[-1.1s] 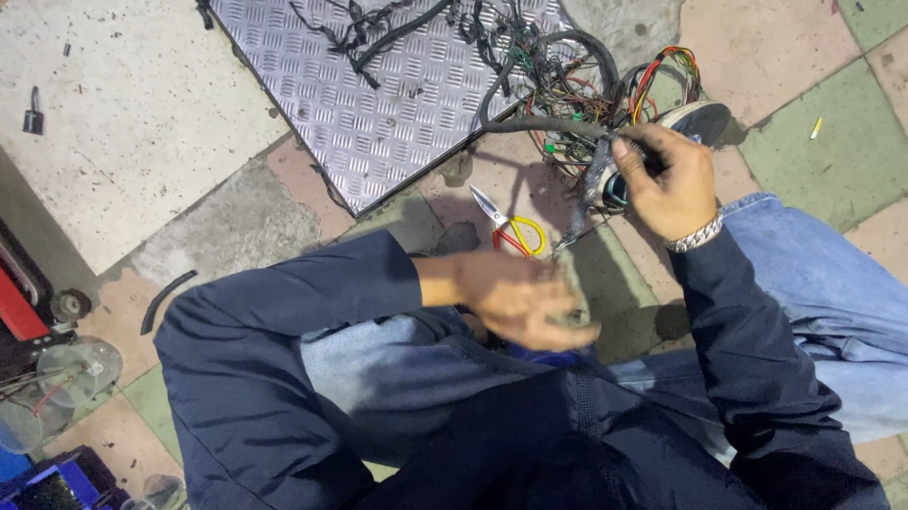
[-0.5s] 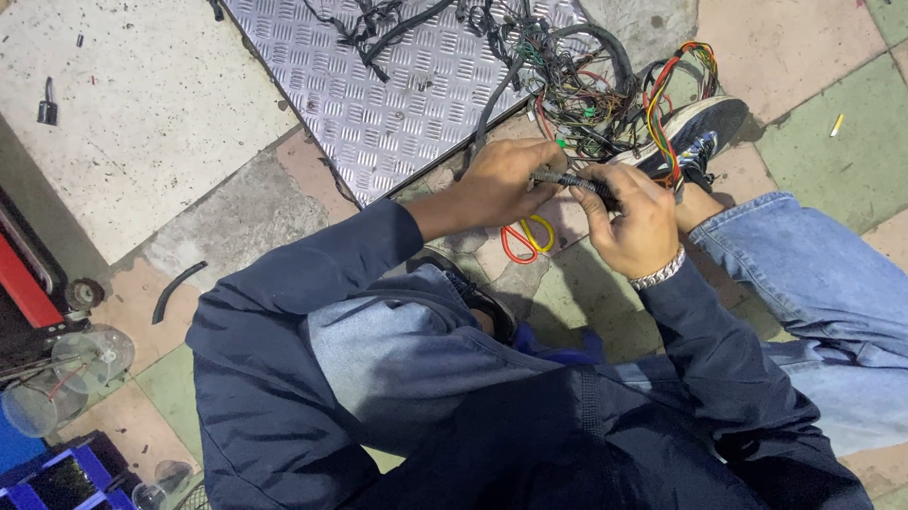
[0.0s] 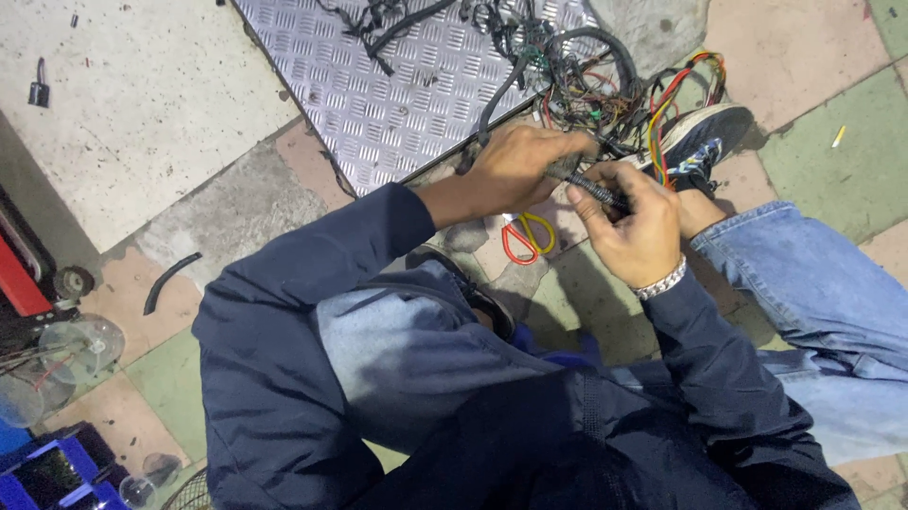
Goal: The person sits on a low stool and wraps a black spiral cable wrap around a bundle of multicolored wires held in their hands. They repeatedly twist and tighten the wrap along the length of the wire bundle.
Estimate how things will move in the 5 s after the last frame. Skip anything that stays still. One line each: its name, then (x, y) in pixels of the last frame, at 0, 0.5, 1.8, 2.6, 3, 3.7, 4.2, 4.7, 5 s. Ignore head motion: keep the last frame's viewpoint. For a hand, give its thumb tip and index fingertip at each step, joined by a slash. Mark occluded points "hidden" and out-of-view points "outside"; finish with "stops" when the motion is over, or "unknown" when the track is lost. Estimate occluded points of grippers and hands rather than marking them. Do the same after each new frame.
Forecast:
multicolored wire harness with black sleeve: (603, 153) (609, 145) (605, 149) (609, 136) (600, 160) (616, 134) (612, 142) (602, 155) (603, 152)
black cable wrap strip: (563, 169) (597, 198) (581, 143) (588, 155) (565, 173) (601, 210) (568, 192) (554, 174) (573, 155)
left hand: (553, 175)/(591, 145) (587, 245)/(601, 246) (577, 182)/(605, 119) (599, 172)/(599, 90) (545, 181)/(579, 142) (574, 276)/(612, 275) (589, 191)/(599, 112) (537, 168)/(578, 129) (569, 138)/(594, 125)
right hand: (571, 188)/(587, 175) (605, 172)/(608, 165) (589, 185)/(587, 168) (615, 156)/(613, 145) (569, 195)/(586, 185) (622, 155)/(620, 145) (602, 174)/(601, 159) (561, 191)/(571, 180) (572, 184)/(573, 174)

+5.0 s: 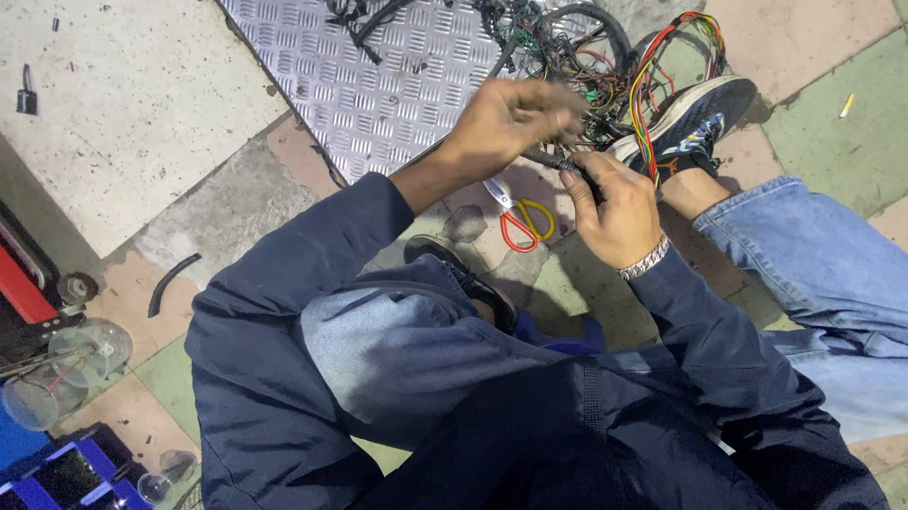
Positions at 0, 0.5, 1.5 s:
multicolored wire harness with black sleeve: (599, 136) (614, 88) (599, 133)
black cable wrap strip: (566, 142) (579, 180) (567, 152)
left hand: (562, 125)/(587, 109) (601, 239)/(605, 212) (559, 146)/(591, 128)
right hand: (568, 171)/(568, 161) (647, 100)/(635, 88) (567, 175)/(577, 167)

